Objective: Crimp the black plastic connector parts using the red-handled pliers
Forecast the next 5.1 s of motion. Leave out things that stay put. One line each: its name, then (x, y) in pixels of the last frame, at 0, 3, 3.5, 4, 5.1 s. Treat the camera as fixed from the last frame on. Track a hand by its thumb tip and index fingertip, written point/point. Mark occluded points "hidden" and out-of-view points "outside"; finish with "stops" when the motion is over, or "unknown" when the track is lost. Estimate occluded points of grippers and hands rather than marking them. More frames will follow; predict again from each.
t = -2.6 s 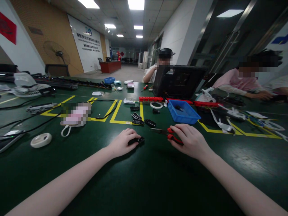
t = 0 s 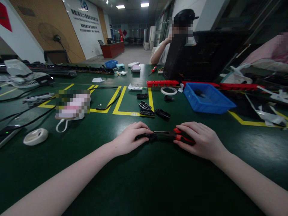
right hand: (176, 140)/(176, 128) (175, 140)/(175, 129) (178, 135)/(177, 121) (175, 140)/(176, 129) (175, 142)/(176, 131)

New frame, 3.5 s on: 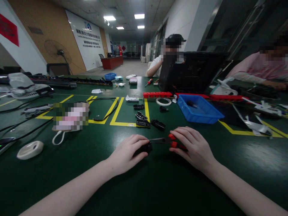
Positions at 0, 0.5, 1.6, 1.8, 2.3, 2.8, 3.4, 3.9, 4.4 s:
red-handled pliers: (170, 141) (169, 148) stops
left hand: (145, 152)/(152, 142) (143, 153)/(151, 145) (143, 153)/(151, 146) (143, 153)/(153, 147) (144, 154)/(155, 146) (142, 153)/(154, 145) (145, 154)/(152, 139) (145, 157)/(151, 139) (148, 158)/(153, 143)
right hand: (171, 146)/(170, 132) (169, 151)/(169, 139) (169, 152)/(170, 142) (169, 152)/(170, 142) (171, 152)/(171, 142) (170, 154)/(169, 146) (169, 153)/(171, 142) (169, 154)/(170, 145) (174, 154)/(169, 146)

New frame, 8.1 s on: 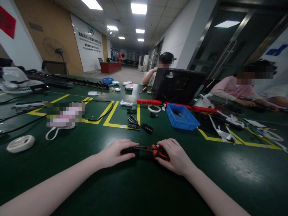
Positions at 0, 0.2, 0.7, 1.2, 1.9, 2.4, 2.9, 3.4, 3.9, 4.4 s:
left hand: (134, 154)/(141, 145) (134, 153)/(141, 145) (133, 155)/(141, 146) (134, 155)/(140, 146) (133, 153)/(136, 144) (132, 149)/(138, 145) (134, 159)/(136, 151) stops

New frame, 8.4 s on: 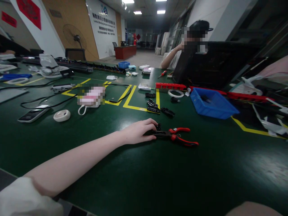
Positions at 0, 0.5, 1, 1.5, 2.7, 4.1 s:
left hand: (155, 138)/(156, 134) (155, 138)/(156, 134) (156, 138)/(156, 133) (155, 141)/(154, 133) (155, 137)/(156, 128) (152, 127)/(154, 129)

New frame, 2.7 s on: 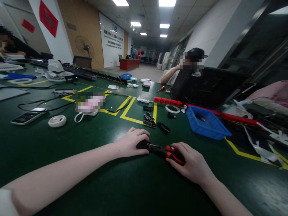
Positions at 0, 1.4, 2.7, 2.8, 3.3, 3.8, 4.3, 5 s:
red-handled pliers: (167, 152) (168, 151) (169, 148) (169, 148) (169, 148) (170, 151) (171, 147) (172, 146)
black plastic connector: (143, 145) (144, 144) (144, 149) (144, 149) (147, 148) (148, 152) (148, 153) (150, 156)
left hand: (148, 153)/(149, 143) (146, 142)/(148, 143) (143, 157)/(148, 143) (143, 157)/(149, 142) (143, 151)/(149, 147) (144, 154)/(149, 152) (148, 157)/(148, 154) (149, 159)/(150, 158)
right hand: (169, 157)/(170, 147) (169, 156)/(170, 146) (170, 152)/(172, 141) (170, 153)/(171, 142) (170, 153)/(171, 142) (175, 148)/(173, 146) (176, 144)/(175, 143) (159, 159)/(153, 155)

